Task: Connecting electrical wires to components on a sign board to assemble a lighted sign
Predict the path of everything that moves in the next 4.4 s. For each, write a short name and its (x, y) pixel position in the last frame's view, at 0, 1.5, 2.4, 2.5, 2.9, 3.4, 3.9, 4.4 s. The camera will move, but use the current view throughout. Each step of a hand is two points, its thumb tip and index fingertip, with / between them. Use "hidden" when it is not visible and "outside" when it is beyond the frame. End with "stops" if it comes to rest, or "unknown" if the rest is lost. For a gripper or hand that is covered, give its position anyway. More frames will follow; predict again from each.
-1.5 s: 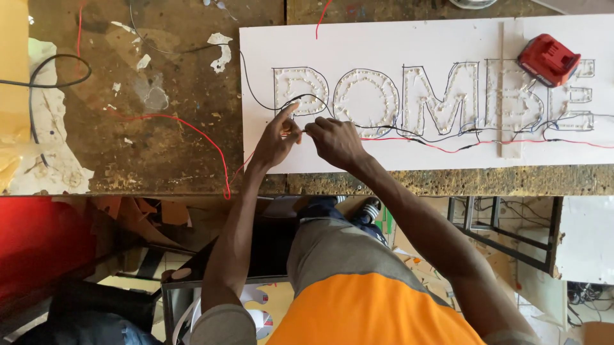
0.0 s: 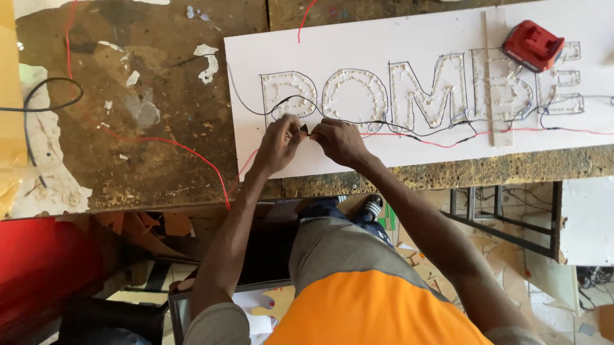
long red wire: (305, 134) (308, 133) (310, 139) (310, 140) (315, 136) (331, 137) (327, 143) (327, 143)
small piece of black tape: (304, 129) (308, 132) (309, 137) (308, 139) (302, 139) (298, 143) (294, 146) (294, 146)
left hand: (305, 133)/(301, 128) (304, 134)/(308, 132) (310, 141)/(310, 139) (309, 142)/(308, 141) (308, 141)/(301, 142) (309, 144)/(308, 141) (513, 90)/(506, 82) (553, 60)/(542, 30)
right hand: (313, 136)/(314, 136) (313, 134)/(317, 136) (318, 137)/(320, 140) (317, 138)/(319, 139) (332, 136)/(338, 139) (373, 133)/(380, 132) (458, 120)/(464, 115) (522, 76)/(566, 29)

